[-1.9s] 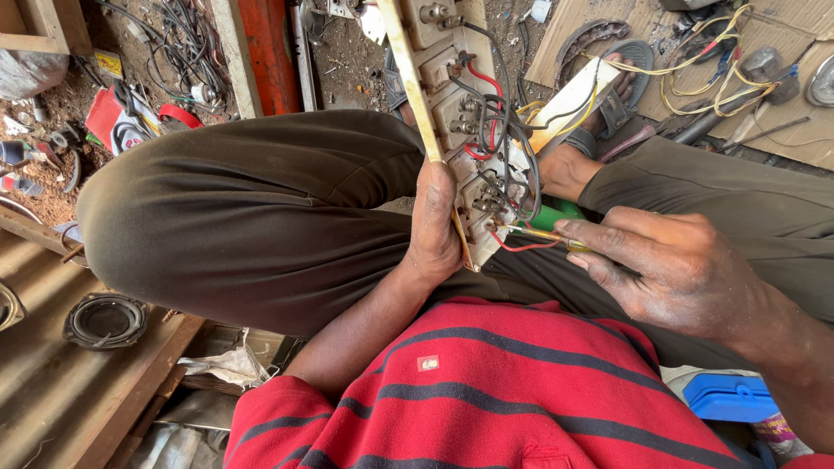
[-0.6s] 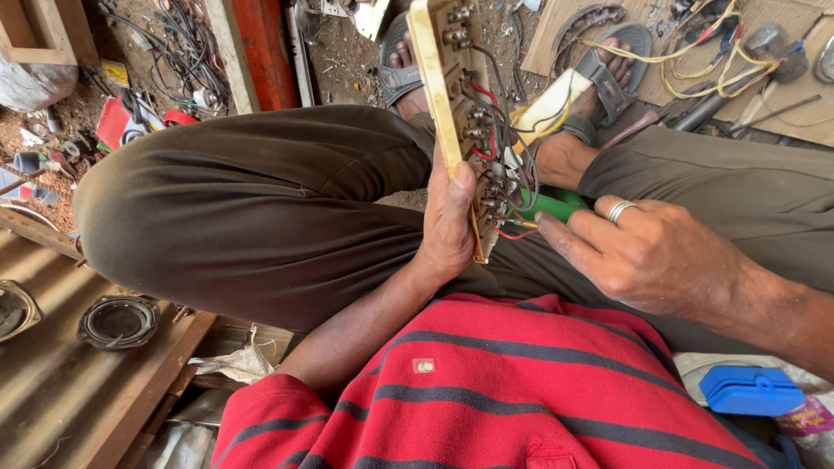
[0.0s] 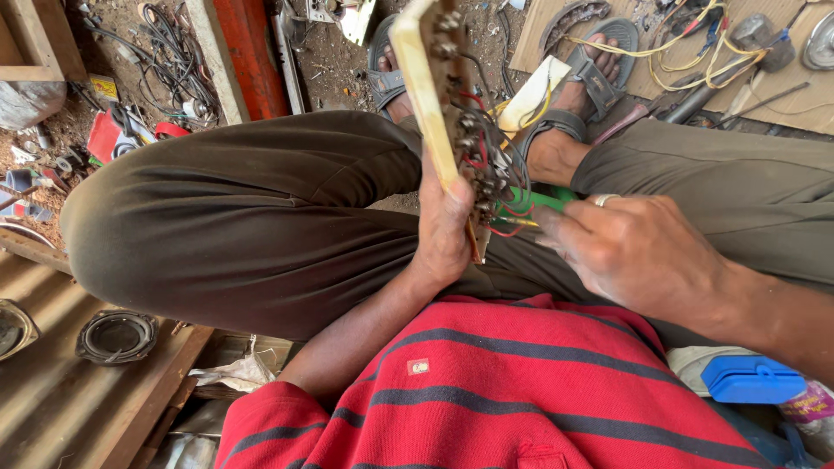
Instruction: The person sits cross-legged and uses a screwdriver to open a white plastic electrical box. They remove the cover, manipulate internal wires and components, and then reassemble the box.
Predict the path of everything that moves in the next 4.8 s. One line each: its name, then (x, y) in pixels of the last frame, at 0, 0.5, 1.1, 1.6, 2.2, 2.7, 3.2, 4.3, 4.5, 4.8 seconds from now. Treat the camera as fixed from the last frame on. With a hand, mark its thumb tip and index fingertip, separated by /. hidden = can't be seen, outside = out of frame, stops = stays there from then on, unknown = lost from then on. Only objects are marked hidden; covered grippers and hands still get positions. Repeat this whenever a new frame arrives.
white switchboard panel with wiring: (453, 126) (444, 122) (425, 119) (422, 119) (418, 119) (424, 125) (429, 140) (354, 120) (333, 100) (325, 104)
yellow screwdriver: (534, 224) (546, 222) (569, 222) (561, 221) (564, 218) (607, 199) (561, 226) (624, 213) (675, 169) (661, 168)
scorched white plastic cover: (529, 103) (529, 103) (529, 103) (529, 103) (529, 103) (529, 103) (563, 164) (567, 146) (572, 94) (552, 98)
single yellow wire: (534, 111) (534, 111) (534, 111) (534, 111) (534, 111) (534, 111) (530, 156) (527, 162) (547, 114) (532, 118)
left hand: (455, 185)/(450, 125) (431, 176)/(455, 133) (405, 167)/(469, 140) (405, 168)/(468, 137) (403, 169)/(463, 137) (383, 146)/(471, 115) (377, 134)/(463, 118) (301, 139)/(391, 86) (293, 143)/(380, 80) (311, 171)/(401, 103)
right hand: (556, 248)/(545, 218) (555, 243)/(562, 223) (574, 252)/(555, 216) (560, 251)/(561, 212) (577, 246)/(562, 208) (581, 212)/(580, 187) (515, 251)/(525, 213) (572, 214)/(607, 212) (623, 162)/(629, 163) (622, 177)/(609, 148)

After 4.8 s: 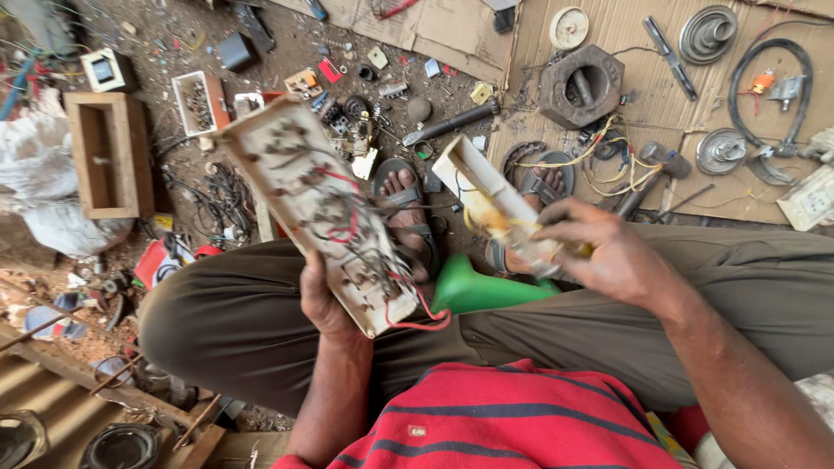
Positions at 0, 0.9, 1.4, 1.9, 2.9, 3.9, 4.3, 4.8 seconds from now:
white switchboard panel with wiring: (322, 214) (300, 218) (358, 177) (372, 157) (398, 144) stops
yellow screwdriver: (573, 248) (540, 220) (690, 194) (739, 191) (556, 223) hidden hidden hidden
scorched white plastic cover: (495, 205) (520, 205) (601, 169) (602, 150) (504, 222) (428, 184) (233, 118) hidden
single yellow wire: (480, 219) (490, 214) (578, 152) (645, 144) (504, 208) (671, 153) (662, 216) (788, 220)
left hand: (308, 257)/(375, 211) (279, 257)/(319, 202) (365, 180)/(372, 170) (375, 154)/(372, 162) (448, 152)/(456, 138) (383, 150)/(352, 123) (218, 137)/(191, 136) (540, 225)/(517, 98)
right hand: (548, 256)/(534, 236) (526, 214)/(526, 206) (646, 176)/(636, 173) (681, 176)/(663, 173) (536, 229)/(538, 195) (704, 158)/(701, 166) (690, 165)/(698, 158) (805, 215)/(778, 213)

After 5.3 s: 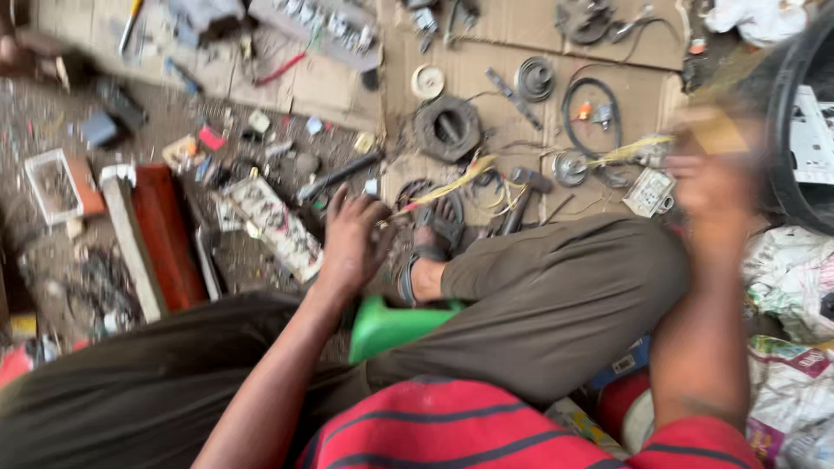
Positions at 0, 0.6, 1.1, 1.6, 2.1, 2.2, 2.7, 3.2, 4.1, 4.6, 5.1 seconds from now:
white switchboard panel with wiring: (275, 228) (275, 228) (275, 228) (275, 228) hidden hidden hidden (259, 245) (232, 236) (304, 292) (314, 303)
yellow screwdriver: hidden hidden hidden hidden hidden hidden hidden (356, 220) (329, 228) (360, 237) (387, 245)
single yellow wire: (645, 146) (489, 154) (619, 5) hidden hidden hidden hidden hidden hidden hidden hidden
bundle of pale yellow wires: (485, 189) (469, 185) (486, 51) (116, 111) outside outside (15, 441) stops
left hand: (394, 236)/(392, 222) (394, 201)/(389, 195) (471, 129)/outside (114, 129)/(85, 80) outside outside outside (271, 241)/(243, 232) (237, 264)/(229, 193) (310, 276)/(330, 260) (266, 287)/(342, 266)
right hand: (693, 148)/(682, 136) (488, 165)/(499, 152) (561, 26)/(554, 18) outside outside (108, 462)/(101, 441) (356, 197)/(358, 177) (340, 229)/(337, 219) (304, 244)/(312, 222) (342, 328)/(341, 247) (366, 262)/(366, 268)

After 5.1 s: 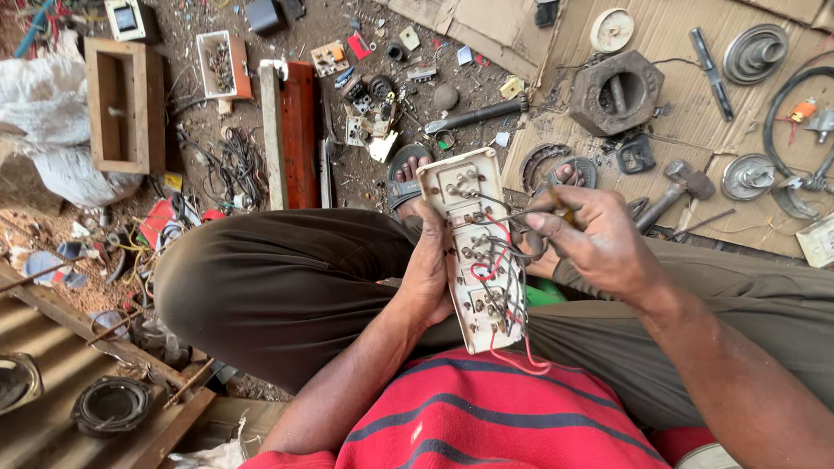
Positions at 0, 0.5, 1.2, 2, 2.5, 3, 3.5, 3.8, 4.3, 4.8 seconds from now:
yellow screwdriver: (563, 211) (561, 224) (556, 241) (532, 233) (524, 239) (531, 234) (532, 233) (536, 233) (546, 234) (536, 233)
left hand: (422, 211)/(495, 212) (408, 204)/(488, 199) (438, 226)/(488, 219) (455, 227)/(482, 184) (472, 226)/(488, 188) (468, 223)/(488, 193) stops
right hand: (533, 222)/(526, 226) (528, 237)/(522, 212) (549, 254)/(538, 220) (549, 255)/(538, 221) (569, 263)/(546, 230) (551, 253)/(549, 227) (553, 250)/(550, 231) (548, 251)/(556, 229) (552, 253)/(553, 224) (557, 254)/(557, 225)

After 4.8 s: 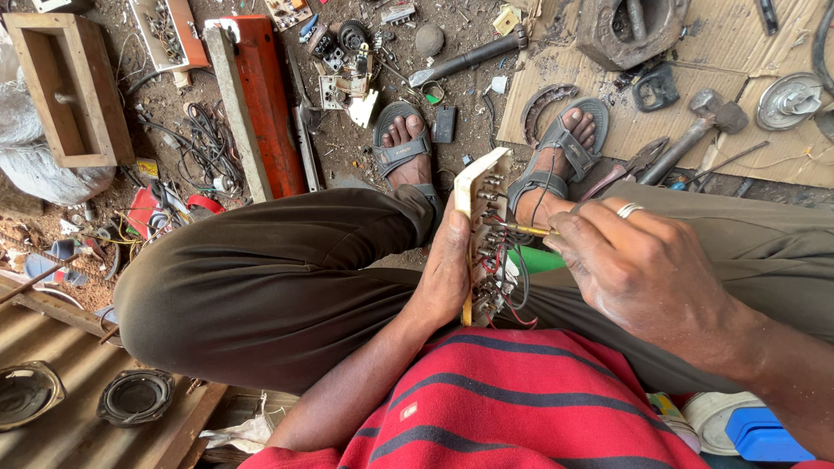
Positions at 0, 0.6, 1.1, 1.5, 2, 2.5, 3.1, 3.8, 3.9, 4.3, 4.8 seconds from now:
white switchboard panel with wiring: (486, 237) (485, 237) (484, 237) (499, 241) (499, 240) (503, 248) (499, 246) (492, 254) (490, 255) (516, 264) (480, 230)
yellow screwdriver: (534, 231) (537, 232) (532, 228) (519, 240) (511, 242) (508, 266) (517, 251) (609, 152) (596, 109) (473, 67) (662, 17)
short dark wire: hidden hidden hidden hidden hidden hidden (451, 248) (523, 231) (535, 181) (454, 147) hidden
left hand: (455, 215)/(478, 179) (458, 213)/(482, 178) (454, 215)/(481, 180) (449, 214)/(496, 208) (447, 206)/(499, 201) (451, 209)/(508, 199) (451, 202)/(514, 211) (433, 197)/(517, 195) (430, 202)/(512, 195) (468, 206)/(540, 218) (422, 192)/(490, 185)
right hand: (559, 252)/(558, 221) (564, 251)/(555, 224) (572, 246)/(549, 217) (517, 248)/(512, 225) (505, 249)/(493, 222) (520, 248)/(487, 229) (507, 247)/(493, 219) (572, 142)/(586, 158) (559, 117)/(576, 123) (450, 91)/(456, 73) (652, 60)/(641, 1)

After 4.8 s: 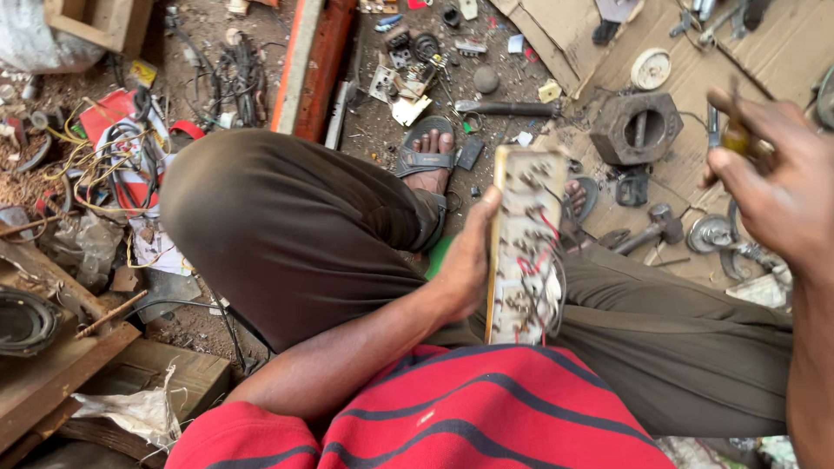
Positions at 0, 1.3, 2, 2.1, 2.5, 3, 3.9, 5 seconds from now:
white switchboard panel with wiring: (525, 248) (492, 179) (506, 182) (509, 185) (493, 186) (493, 185) (498, 188) (508, 186)
yellow screwdriver: (735, 128) (572, 294) (573, 292) (567, 292) (562, 288) (560, 281) (579, 305) (567, 305)
left hand: (490, 195)/(544, 212) (457, 179)/(508, 176) (492, 208)/(511, 178) (497, 207)/(513, 176) (475, 193)/(501, 186) (473, 191)/(498, 180) (472, 185)/(517, 188) (481, 192)/(514, 186)
right hand: (717, 156)/(721, 111) (592, 323)/(585, 294) (574, 317)/(576, 288) (576, 316)/(570, 287) (576, 309)/(576, 282) (589, 310)/(584, 284) (559, 299)/(564, 280) (542, 298)/(546, 271)

